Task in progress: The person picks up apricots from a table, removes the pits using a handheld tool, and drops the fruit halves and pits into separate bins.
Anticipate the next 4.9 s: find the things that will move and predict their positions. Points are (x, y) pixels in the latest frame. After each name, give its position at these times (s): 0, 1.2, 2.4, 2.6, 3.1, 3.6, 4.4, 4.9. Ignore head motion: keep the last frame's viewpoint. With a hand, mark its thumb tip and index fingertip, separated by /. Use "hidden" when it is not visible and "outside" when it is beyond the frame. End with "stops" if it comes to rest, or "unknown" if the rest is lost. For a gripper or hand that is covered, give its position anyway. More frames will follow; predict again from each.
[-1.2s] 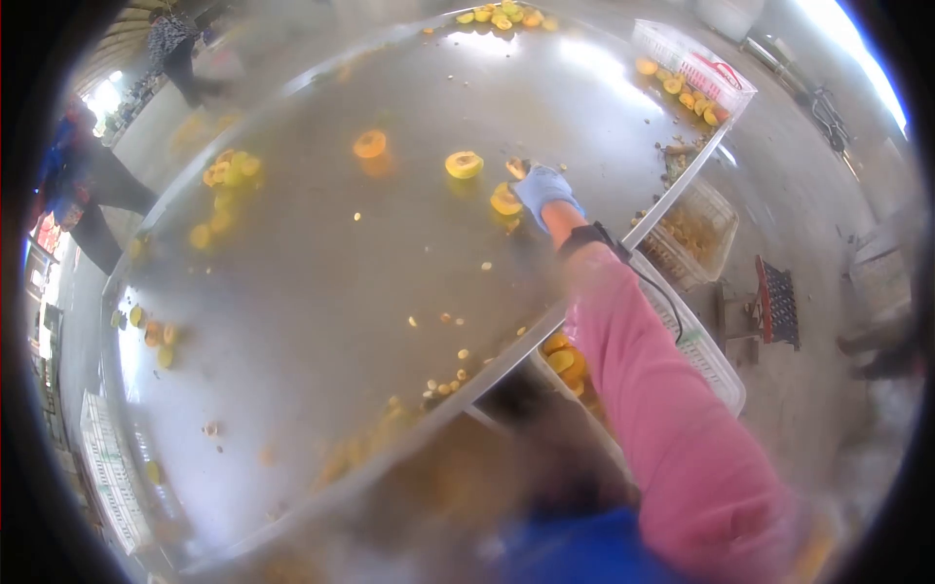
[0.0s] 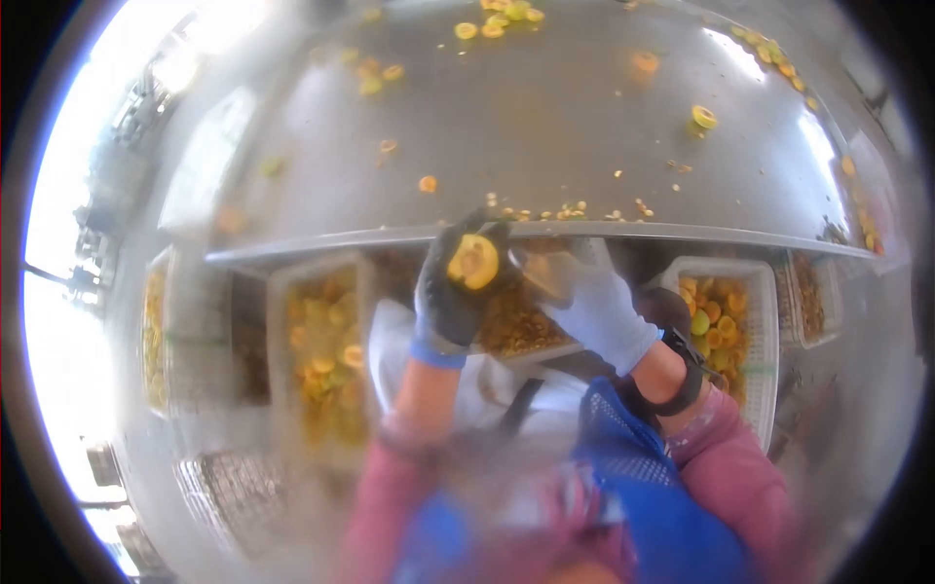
wooden-handled pitting tool: (538, 270) (482, 338) (625, 119) (517, 249) (447, 297) (463, 308) (419, 347) (363, 400)
yellow apricot half: (473, 261) (468, 299) hidden hidden hidden hidden hidden hidden
yellow-green apricot half: (704, 118) (704, 118) (611, 138) (496, 266) (392, 292) (388, 320) (370, 334) (355, 353)
left hand: (445, 231)/(480, 213) (463, 270)/(489, 271) (427, 224)/(435, 208) (455, 241)/(492, 235) (363, 294)/(382, 267) (353, 313)/(375, 289) (357, 332)/(347, 309) (344, 352)/(336, 328)
right hand: (546, 295)/(546, 255) (484, 373)/(478, 372) (619, 143)/(614, 127) (530, 271)/(502, 239) (458, 323)/(454, 287) (479, 332)/(475, 305) (423, 374)/(431, 349) (371, 437)/(374, 425)

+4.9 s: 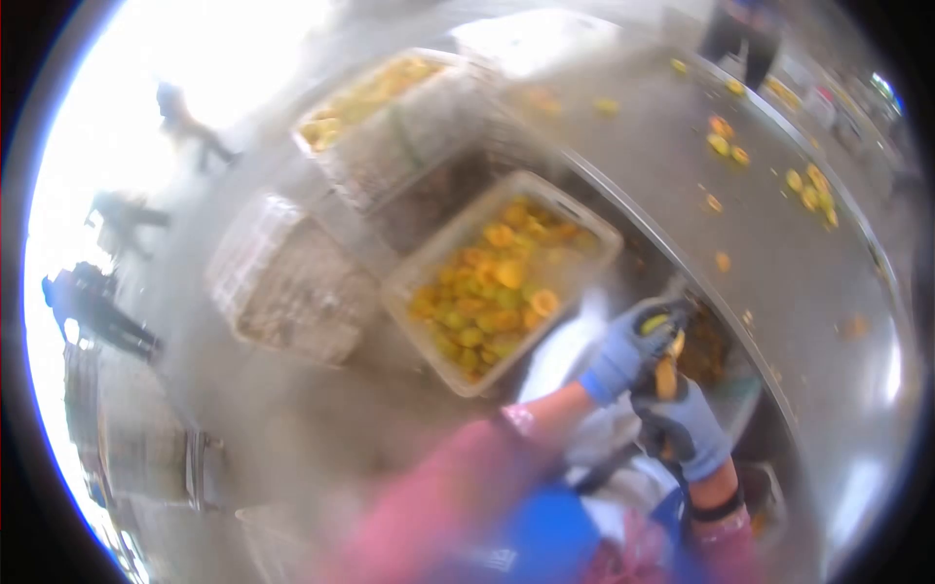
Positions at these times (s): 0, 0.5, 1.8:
wooden-handled pitting tool: (666, 375) (623, 349) (690, 393)
yellow-green apricot half: (665, 331) (600, 276) hidden
left hand: (671, 325)/(673, 301) (634, 317)/(646, 286) (441, 312)/(446, 320)
right hand: (641, 406)/(640, 397) (610, 373)/(605, 371) (683, 392)/(678, 393)

